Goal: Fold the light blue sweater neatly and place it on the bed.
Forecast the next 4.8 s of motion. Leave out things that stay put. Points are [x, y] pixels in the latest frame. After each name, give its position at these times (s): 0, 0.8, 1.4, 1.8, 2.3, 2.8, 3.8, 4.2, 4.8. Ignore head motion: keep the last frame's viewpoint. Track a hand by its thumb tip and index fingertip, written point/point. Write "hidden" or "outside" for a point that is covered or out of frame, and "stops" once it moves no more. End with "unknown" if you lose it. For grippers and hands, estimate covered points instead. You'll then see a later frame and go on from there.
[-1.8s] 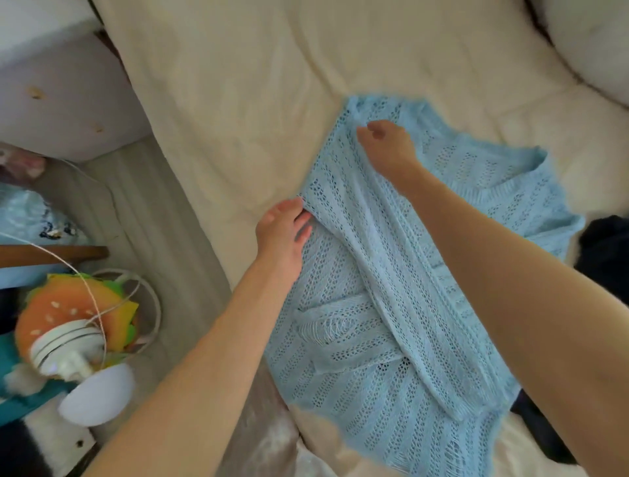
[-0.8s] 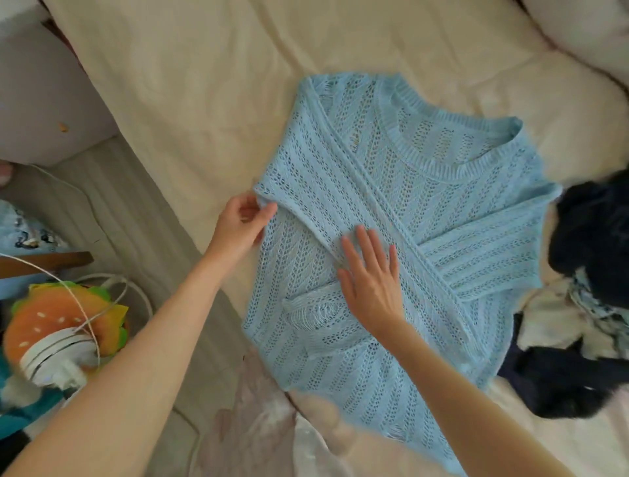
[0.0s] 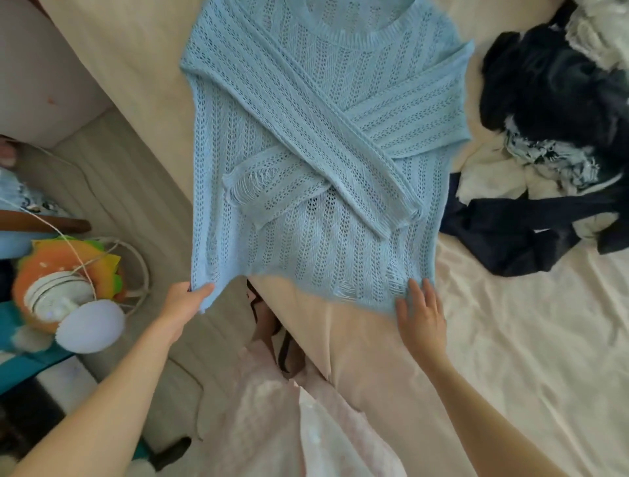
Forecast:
light blue knit sweater: [322, 148] [330, 176] [345, 227] [351, 142] [346, 109] [345, 124] [343, 118] [342, 122] [396, 99]
left hand: [214, 282]/[214, 283] [153, 317]/[148, 306] [102, 329]/[113, 322] [97, 76]/[119, 77] outside [320, 63]/[331, 39] [225, 154]/[203, 138] [225, 156]/[228, 163] [455, 117]/[451, 106]
right hand: [400, 300]/[412, 283] [456, 341]/[447, 333] [536, 388]/[520, 369] [588, 176]/[560, 160] [502, 59]/[499, 65] [414, 46]/[416, 41] [383, 173]/[387, 156] [304, 196]/[305, 180] [485, 145]/[451, 148]

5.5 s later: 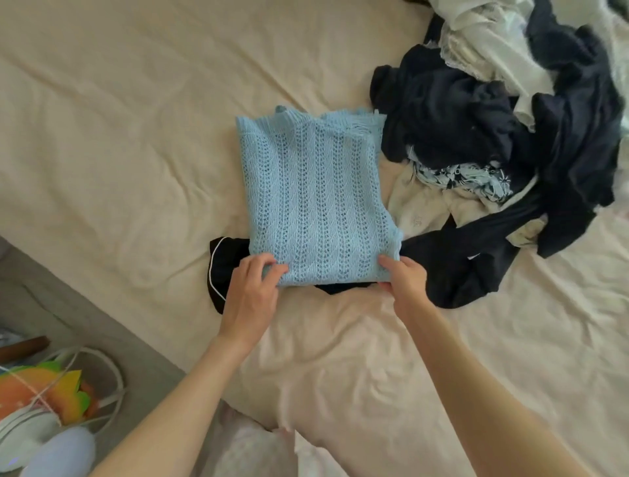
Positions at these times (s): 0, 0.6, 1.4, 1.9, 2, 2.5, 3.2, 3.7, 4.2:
light blue knit sweater: [316, 200] [316, 196] [311, 203] [307, 203] [306, 204] [311, 202] [302, 195] [298, 203] [368, 445]
left hand: [268, 279]/[282, 261] [266, 269]/[273, 233] [239, 154]/[224, 153] [288, 199]/[288, 172] [287, 204]/[286, 176] [241, 179]/[223, 172] [245, 168]/[238, 168] [230, 166]/[224, 160] [244, 417]/[240, 376]
right hand: [379, 257]/[382, 258] [373, 246]/[380, 254] [382, 163]/[381, 173] [319, 189]/[328, 164] [317, 191]/[326, 165] [384, 160]/[390, 160] [359, 179]/[362, 189] [364, 189]/[365, 189] [507, 438]/[500, 417]

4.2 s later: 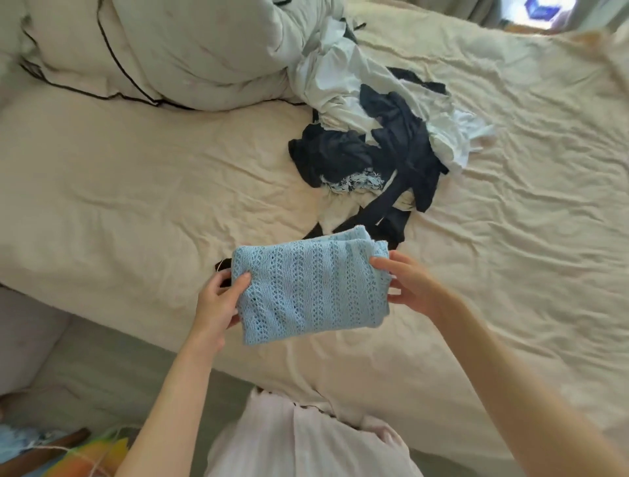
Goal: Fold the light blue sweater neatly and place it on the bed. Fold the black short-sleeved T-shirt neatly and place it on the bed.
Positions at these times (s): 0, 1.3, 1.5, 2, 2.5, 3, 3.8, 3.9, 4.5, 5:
light blue knit sweater: [312, 287] outside outside outside outside outside [585, 258] stops
left hand: [249, 274]/[245, 267] outside outside outside outside outside outside/[617, 301] outside outside outside
right hand: [367, 262]/[367, 260] outside outside outside outside outside outside outside outside outside

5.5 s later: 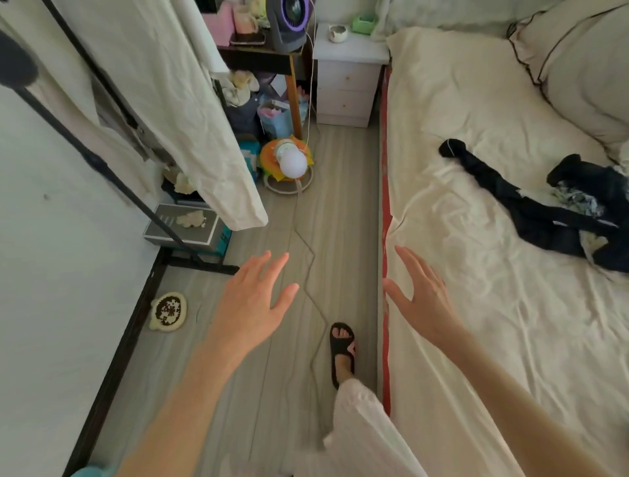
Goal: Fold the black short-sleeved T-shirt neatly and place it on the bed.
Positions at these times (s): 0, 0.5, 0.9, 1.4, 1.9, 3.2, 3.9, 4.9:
black short-sleeved printed T-shirt: [593, 180] [593, 180] [593, 180] [593, 180] [593, 180] [593, 180] [505, 159] [470, 148]
left hand: [295, 282]/[284, 246] [359, 126]/[347, 107] [367, 62]/[365, 47] [415, 58]/[421, 52] [424, 137]/[431, 134] [472, 167]/[488, 170] [511, 146]/[504, 157] [464, 139]/[466, 135]
right hand: [383, 276]/[396, 243] [412, 119]/[418, 105] [408, 66]/[420, 61] [448, 80]/[468, 75] [457, 160]/[471, 156] [576, 176]/[602, 167] [480, 149]/[477, 153] [494, 147]/[498, 148]

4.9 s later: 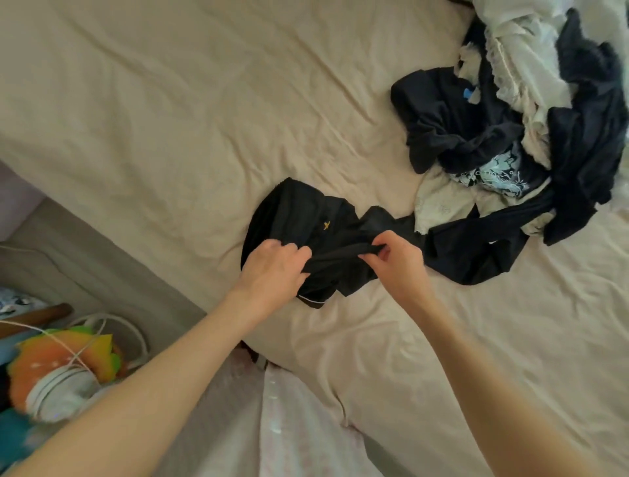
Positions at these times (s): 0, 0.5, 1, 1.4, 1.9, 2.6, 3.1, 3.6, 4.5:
black short-sleeved printed T-shirt: [310, 236] [290, 273] [232, 276] [223, 351] outside [58, 250] outside [96, 294] [210, 258]
left hand: [306, 278]/[300, 265] [272, 379]/[293, 348] unknown
right hand: [362, 250]/[369, 246] [345, 262]/[329, 247] unknown

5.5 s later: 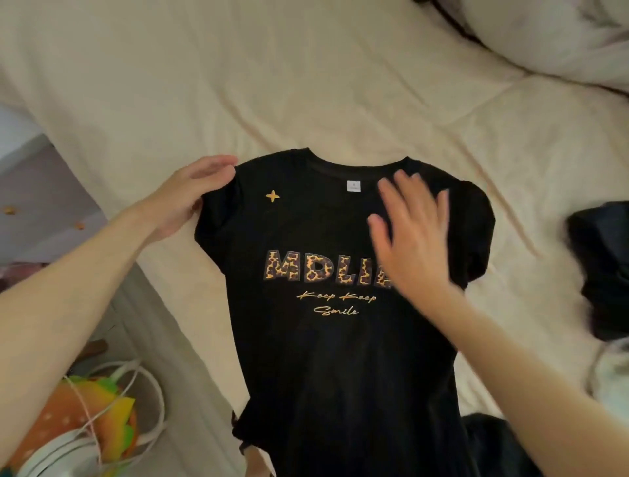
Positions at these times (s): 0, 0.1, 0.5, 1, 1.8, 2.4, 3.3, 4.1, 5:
black short-sleeved printed T-shirt: [342, 315] [346, 314] [339, 319] [332, 328] [332, 323] [332, 360] [344, 393] [340, 327] [349, 334]
left hand: [233, 169]/[242, 158] [231, 163]/[244, 160] [197, 225]/[203, 226] [152, 211]/[140, 202] [251, 395]/[253, 401] [214, 469]/[221, 468] outside [380, 416]/[369, 361] [378, 411]/[369, 356]
right hand: [377, 215]/[385, 184] [326, 260]/[334, 222] [285, 318]/[303, 276] [280, 381]/[298, 337] [431, 438]/[456, 415] [450, 443]/outside outside [485, 268]/[449, 276] [547, 249]/[557, 274]

